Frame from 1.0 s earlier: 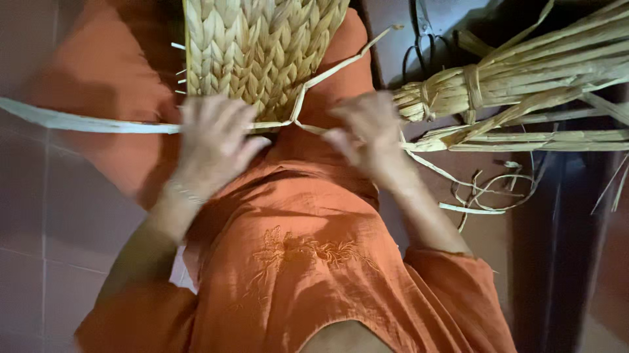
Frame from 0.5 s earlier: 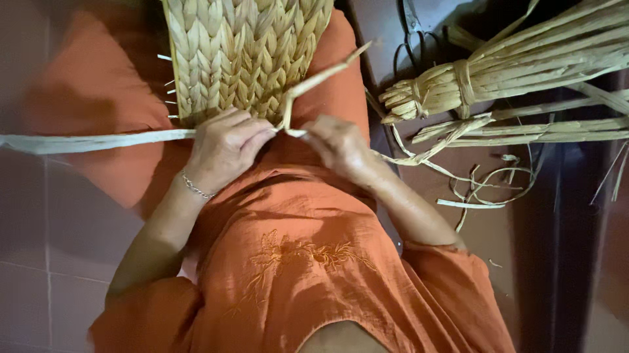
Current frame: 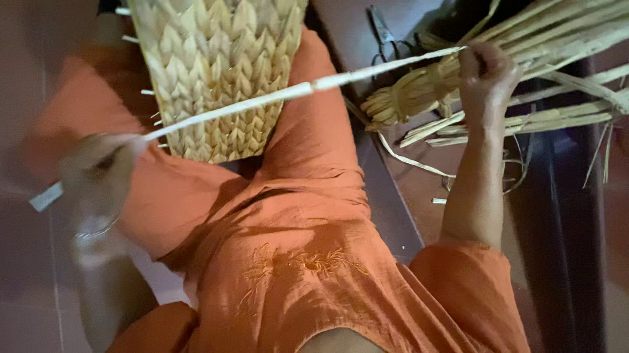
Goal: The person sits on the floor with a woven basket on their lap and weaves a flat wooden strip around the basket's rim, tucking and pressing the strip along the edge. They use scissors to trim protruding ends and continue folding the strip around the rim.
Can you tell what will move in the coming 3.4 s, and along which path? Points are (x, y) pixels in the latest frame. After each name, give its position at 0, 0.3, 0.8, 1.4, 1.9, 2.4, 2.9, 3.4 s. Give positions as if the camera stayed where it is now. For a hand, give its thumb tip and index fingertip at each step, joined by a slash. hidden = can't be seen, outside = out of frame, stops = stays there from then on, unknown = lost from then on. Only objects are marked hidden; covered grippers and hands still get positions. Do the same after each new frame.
long pale flat strip: (265, 99) (250, 100) (482, 94) (441, 123) (355, 83) (297, 90) (317, 79) (312, 139)
left hand: (131, 144)/(134, 147) (71, 162)/(71, 159) (189, 55)/(202, 33) (423, 63)/(439, 59) (348, 100)/(355, 76) (221, 50)/(238, 52) (188, 40)/(205, 45) (238, 50)/(210, 13)
right hand: (466, 49)/(462, 51) (500, 52)/(498, 45) (551, 109)/(542, 103) (525, 137)/(516, 134) (380, 82)/(378, 86) (376, 110)/(374, 114) (407, 96)/(415, 84) (271, 58)/(266, 56)

